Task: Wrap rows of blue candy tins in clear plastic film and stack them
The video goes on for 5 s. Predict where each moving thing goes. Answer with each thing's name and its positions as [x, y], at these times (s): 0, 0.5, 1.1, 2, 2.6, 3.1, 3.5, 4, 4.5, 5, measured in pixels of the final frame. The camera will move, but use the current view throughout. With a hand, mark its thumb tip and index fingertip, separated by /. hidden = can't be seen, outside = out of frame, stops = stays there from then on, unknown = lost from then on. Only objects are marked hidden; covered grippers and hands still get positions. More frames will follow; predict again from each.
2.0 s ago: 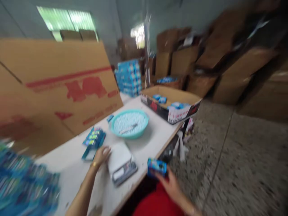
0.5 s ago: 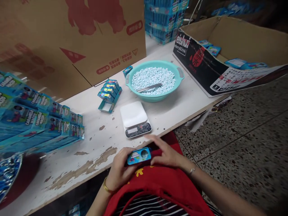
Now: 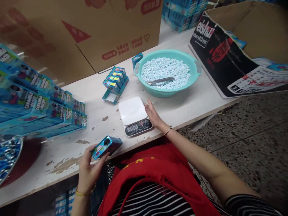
white digital scale: [135, 116] [123, 123] stops
blue candy tin: [107, 147] [92, 141] [113, 114] [100, 119] [98, 123] [98, 122] [96, 122] [100, 119] [105, 114] [117, 113]
left hand: [107, 153]/[100, 145] [92, 147]/[82, 140] [114, 119]/[108, 111] [103, 125]/[94, 117] [100, 128]/[90, 121] [100, 128]/[90, 121] [99, 128]/[88, 121] [103, 125]/[93, 118] [107, 121]/[98, 112] [117, 117]/[112, 110]
right hand: [145, 106]/[148, 98] [146, 116]/[146, 106] [147, 120]/[146, 109] [136, 146]/[135, 137] [137, 149]/[136, 138] [137, 151]/[135, 135] [139, 144]/[139, 127] [138, 145]/[139, 127] stops

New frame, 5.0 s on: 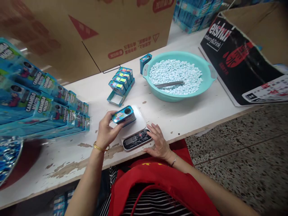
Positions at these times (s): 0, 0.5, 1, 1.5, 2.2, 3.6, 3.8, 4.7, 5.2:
handful of pale blue candies: hidden hidden hidden hidden hidden [156, 142] [164, 152] [163, 140] [162, 133]
left hand: [125, 122]/[119, 114] [110, 125]/[106, 117] [100, 138]/[99, 136] [104, 135]/[103, 133] [129, 122]/[125, 112] [149, 147]/[153, 139] [162, 155]/[163, 151] [152, 149]/[157, 142] [133, 119]/[130, 109]
right hand: [143, 150]/[147, 133] [161, 125]/[163, 112] [174, 90]/[184, 83] [181, 84]/[182, 84] [151, 116]/[143, 113] [156, 136]/[151, 134] [159, 144]/[155, 143] [152, 138]/[150, 136] [161, 127]/[158, 127]

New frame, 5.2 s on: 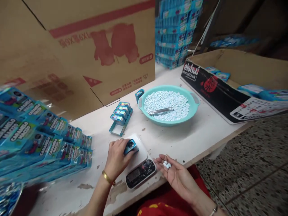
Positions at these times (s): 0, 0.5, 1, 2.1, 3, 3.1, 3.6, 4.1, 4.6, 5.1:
blue candy tin: [130, 148] [135, 121] stops
blue candy tin: [140, 95] [140, 95] [136, 90] [130, 149] stops
handful of pale blue candies: [167, 164] [176, 158] [173, 156] hidden [160, 171] [154, 157] hidden hidden hidden hidden
left hand: [136, 150]/[132, 140] [134, 118]/[137, 112] [137, 90]/[136, 88] [176, 194]/[178, 186] [154, 177]/[155, 170] [132, 164]/[132, 159] [121, 166]/[121, 160] [114, 167]/[113, 163] [116, 178]/[117, 176] [117, 180]/[118, 178]
right hand: [164, 157]/[162, 157] [174, 149]/[170, 150] [170, 146]/[167, 152] [171, 174]/[164, 176] [159, 163]/[155, 161] [152, 152]/[148, 148] [132, 144]/[122, 139] [147, 125]/[144, 115] [175, 119]/[173, 118] [158, 116]/[158, 117]

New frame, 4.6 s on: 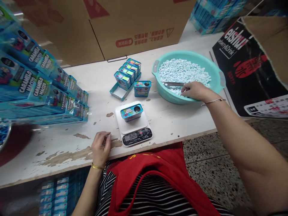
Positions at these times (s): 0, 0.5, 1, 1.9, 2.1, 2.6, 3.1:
blue candy tin: [132, 112] [132, 112] [132, 112] [132, 112] [132, 112] [141, 92] [141, 92]
left hand: [110, 135]/[111, 134] [111, 137]/[112, 136] [110, 136]/[111, 136] [111, 137]/[112, 137] [113, 132]/[109, 127] [142, 97]/[142, 89] [139, 100]/[134, 86]
right hand: [184, 95]/[182, 93] [173, 85]/[172, 86] [136, 105]/[134, 108] [166, 119]/[166, 116] [166, 112]/[164, 111] [185, 81]/[181, 76] [150, 119]/[148, 114]

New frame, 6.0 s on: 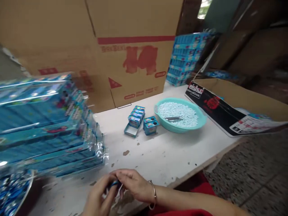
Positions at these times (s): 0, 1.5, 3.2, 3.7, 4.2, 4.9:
holographic sticker sheet: outside outside outside outside hidden [179, 111]
left hand: [116, 189]/[117, 189] [161, 119]/[163, 120] outside outside unknown
right hand: [118, 174]/[107, 176] [165, 108]/[159, 116] unknown

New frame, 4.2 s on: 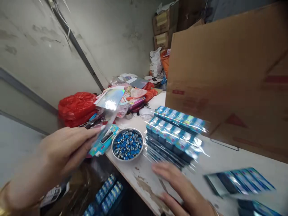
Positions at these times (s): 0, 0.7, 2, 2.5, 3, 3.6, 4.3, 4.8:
blue candy tin: [256, 213] [256, 213] [256, 213] [256, 213] [256, 213] [256, 213] [264, 207] [271, 208]
holographic sticker sheet: [107, 125] outside outside outside outside outside outside outside
small holographic sticker: hidden hidden hidden hidden outside outside [275, 211] [275, 211]
left hand: [93, 146]/[104, 133] outside [259, 200]/[261, 191] outside outside/[286, 210] outside/[284, 213] [284, 212]/[254, 185] outside/[254, 209]
right hand: [162, 200]/[153, 174] outside [261, 189]/[259, 194] [261, 206]/[256, 207] outside outside outside outside

